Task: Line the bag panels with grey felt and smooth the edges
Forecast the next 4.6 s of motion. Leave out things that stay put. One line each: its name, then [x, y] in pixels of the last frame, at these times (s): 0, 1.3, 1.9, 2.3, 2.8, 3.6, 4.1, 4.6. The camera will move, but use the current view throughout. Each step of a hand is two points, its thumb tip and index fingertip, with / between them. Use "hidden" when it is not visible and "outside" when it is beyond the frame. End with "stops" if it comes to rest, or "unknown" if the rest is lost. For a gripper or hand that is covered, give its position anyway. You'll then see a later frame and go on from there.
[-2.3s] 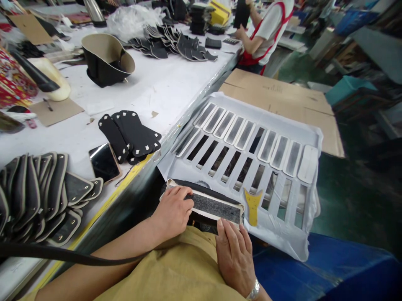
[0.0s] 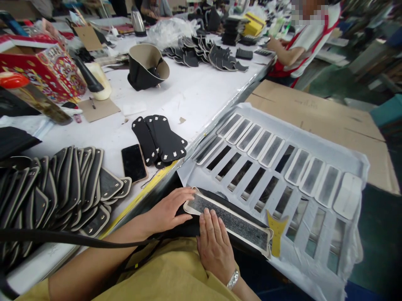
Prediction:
black bag with grey felt panel: [225, 221] [228, 227] [227, 226] [229, 229] [228, 226] [232, 220] [215, 221] [209, 221]
left hand: [189, 213]/[193, 207] [191, 215]/[194, 197] [197, 224]/[197, 192] [197, 205]/[205, 195] [202, 204]/[208, 193] [203, 203]/[209, 193] [199, 207]/[206, 195] [195, 210]/[203, 200]
right hand: [202, 234]/[200, 215] [219, 246]/[222, 225] [235, 238]/[234, 219] [217, 197]/[214, 207] [199, 197]/[200, 198] [204, 186]/[205, 185] [209, 201]/[207, 200] [205, 202]/[208, 202]

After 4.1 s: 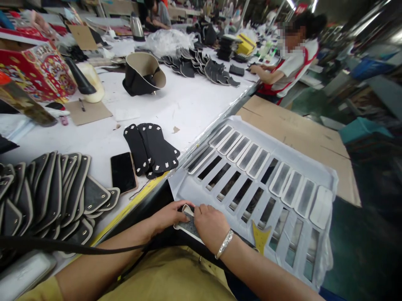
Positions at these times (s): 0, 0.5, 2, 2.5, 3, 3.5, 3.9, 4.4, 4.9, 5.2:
black bag with grey felt panel: [202, 235] [197, 236] [205, 238] [205, 237] [209, 235] [211, 237] [215, 239] [216, 240] [213, 241] [214, 244]
left hand: [188, 221]/[196, 209] [184, 225]/[192, 214] [191, 213]/[197, 213] [196, 205]/[197, 213] [192, 212]/[200, 213] [192, 210]/[201, 212] [193, 211]/[200, 212] [193, 212]/[199, 212] [192, 213]/[202, 214] [194, 216]/[200, 216]
right hand: [198, 215]/[196, 213] [194, 216]/[197, 216] [205, 219]/[198, 215] [206, 218]/[199, 215] [205, 217]/[199, 214] [197, 212]/[192, 212] [210, 221]/[202, 219] [226, 230]/[217, 225] [200, 215]/[195, 216] [208, 224]/[202, 216]

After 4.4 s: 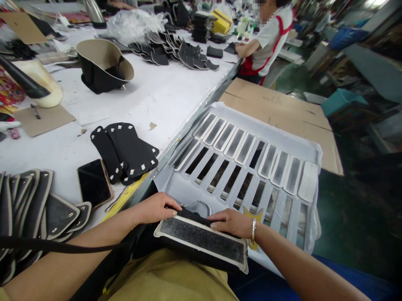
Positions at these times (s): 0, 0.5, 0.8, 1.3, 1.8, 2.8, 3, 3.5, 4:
left hand: [174, 213]/[182, 212] [173, 215]/[184, 214] [175, 218]/[183, 216] [180, 215]/[188, 216] [202, 226]/[202, 231] [183, 219]/[189, 220] [184, 219]/[190, 219] [186, 222]/[191, 222] unknown
right hand: [210, 227]/[203, 221] [181, 216]/[179, 217] [191, 223]/[187, 215] [223, 243]/[219, 222] [230, 240]/[220, 232] [240, 234]/[229, 236] [238, 238]/[229, 236] [230, 229]/[235, 235] [255, 236]/[261, 237]

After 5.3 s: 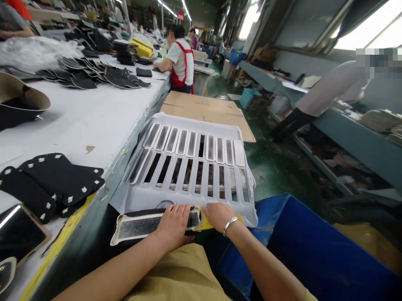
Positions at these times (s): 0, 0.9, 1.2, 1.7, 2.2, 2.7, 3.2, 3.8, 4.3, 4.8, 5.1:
yellow forked plastic tool: [206, 220] [203, 216] [204, 218] [203, 217] [203, 216] [203, 214] [203, 214] [203, 217] [201, 220] [225, 196] [211, 180]
left hand: [194, 235]/[190, 206] [192, 236]/[193, 211] [189, 233]/[193, 213] [193, 196]/[198, 211] [193, 187]/[200, 213] [194, 193]/[194, 210] [194, 193]/[190, 213] [194, 197]/[190, 212] [193, 204]/[190, 214] [195, 204]/[194, 212] [195, 207]/[194, 214]
right hand: [203, 206]/[209, 214] [201, 201]/[204, 208] [202, 203]/[205, 210] [199, 201]/[202, 208] [197, 200]/[202, 206] [194, 198]/[199, 204] [194, 200]/[198, 205] [194, 201]/[198, 206] [192, 204]/[197, 209] [229, 184]/[207, 188] [219, 177]/[199, 168]

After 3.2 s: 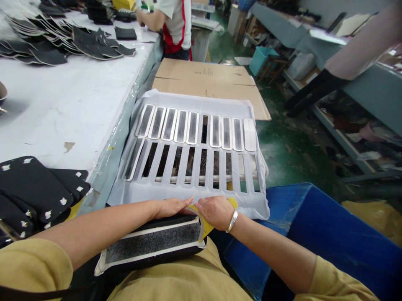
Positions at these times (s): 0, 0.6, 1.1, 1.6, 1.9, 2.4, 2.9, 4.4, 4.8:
black bag with grey felt panel: [153, 241] [154, 240] [153, 240] [156, 240] [158, 239] [160, 241] [167, 248] [155, 243] [153, 244]
yellow forked plastic tool: [208, 222] [207, 225] [206, 229] [237, 211] [217, 193] [199, 188] [187, 208] [237, 255] [217, 240]
left hand: [195, 198]/[192, 220] [195, 203]/[192, 218] [195, 213]/[192, 220] [196, 215]/[197, 219] [197, 218]/[197, 224] [190, 222]/[202, 215] unknown
right hand: [196, 206]/[202, 209] [196, 207]/[202, 211] [194, 212]/[200, 215] [244, 199]/[212, 197] [230, 196]/[200, 173] [201, 179]/[178, 181] [185, 220]/[168, 207] [233, 265]/[233, 253] [220, 251]/[217, 235]

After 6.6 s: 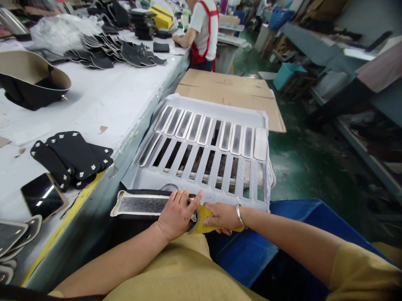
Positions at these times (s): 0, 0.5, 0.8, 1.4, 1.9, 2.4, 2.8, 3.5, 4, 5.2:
yellow forked plastic tool: [204, 219] [204, 222] [204, 223] [204, 223] [204, 219] [205, 216] [206, 213] [233, 210] [219, 213] [215, 209]
left hand: [189, 211]/[202, 192] [190, 212]/[203, 194] [189, 213]/[203, 195] [188, 244]/[200, 201] [192, 238]/[198, 194] [194, 232]/[196, 190] [193, 228]/[195, 188] [191, 229]/[193, 199] [188, 222]/[192, 199] [184, 232]/[193, 199]
right hand: [204, 223]/[206, 218] [202, 227]/[204, 222] [202, 227]/[204, 222] [201, 227]/[203, 221] [201, 225]/[204, 219] [202, 221]/[204, 217] [202, 218]/[204, 215] [221, 206]/[221, 203] [206, 204]/[203, 205] [210, 201]/[207, 202]

